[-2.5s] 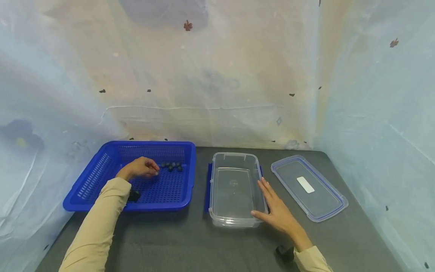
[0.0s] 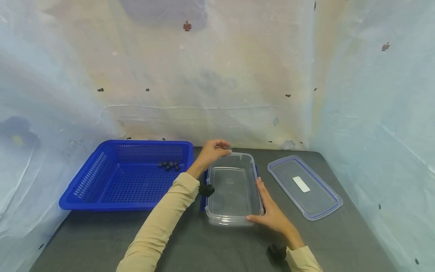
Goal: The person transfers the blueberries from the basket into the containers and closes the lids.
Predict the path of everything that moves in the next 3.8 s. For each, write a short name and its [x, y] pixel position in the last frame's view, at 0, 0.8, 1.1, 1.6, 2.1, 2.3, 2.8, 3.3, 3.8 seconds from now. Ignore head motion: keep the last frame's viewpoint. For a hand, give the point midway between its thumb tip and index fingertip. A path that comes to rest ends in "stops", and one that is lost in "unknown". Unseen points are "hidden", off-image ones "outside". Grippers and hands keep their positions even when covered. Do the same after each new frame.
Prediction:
dark blueberry: [230, 150] [242, 161] [241, 166] [238, 173] stops
left hand: [228, 149] [240, 162] [238, 168] [236, 175] [236, 171] [237, 167] [240, 159] [235, 151] [216, 145]

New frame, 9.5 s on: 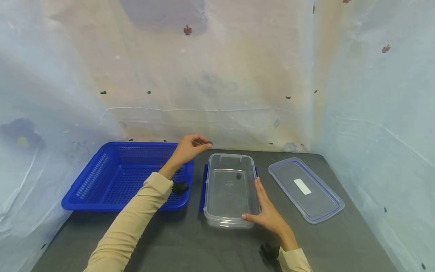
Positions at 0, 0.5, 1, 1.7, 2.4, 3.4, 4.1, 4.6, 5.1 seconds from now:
dark blueberry: [211, 143] [230, 146] [237, 149] [237, 154] [235, 161] [233, 174] stops
left hand: [207, 145] [227, 148] [234, 150] [236, 154] [232, 161] [231, 175] [231, 175] [232, 165] [233, 158]

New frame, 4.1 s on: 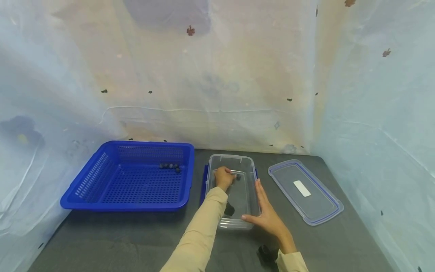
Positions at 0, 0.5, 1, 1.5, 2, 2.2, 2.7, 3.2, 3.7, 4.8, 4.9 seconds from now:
left hand: [231, 176] [233, 166] [234, 159] [237, 154] [233, 147] [226, 144] [198, 138] [180, 140] [176, 145] [174, 170] [175, 171]

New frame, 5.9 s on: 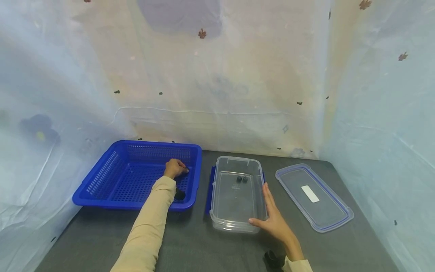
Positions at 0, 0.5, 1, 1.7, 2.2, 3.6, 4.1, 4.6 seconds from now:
dark blueberry: [186, 171] [187, 162] [187, 151] [201, 142] [219, 143] [249, 167] [250, 178] [249, 184]
left hand: [182, 171] [182, 164] [183, 152] [196, 144] [215, 144] [246, 168] [248, 180] [246, 186]

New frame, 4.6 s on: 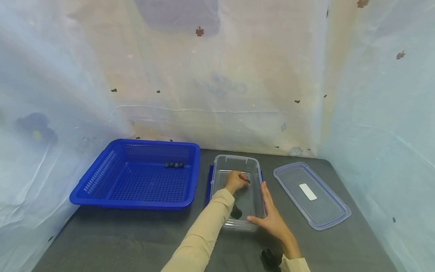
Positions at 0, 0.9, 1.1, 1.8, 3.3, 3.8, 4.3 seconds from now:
left hand: [245, 185] [243, 181] [244, 179] [245, 166] [201, 148] [178, 143] [166, 147]

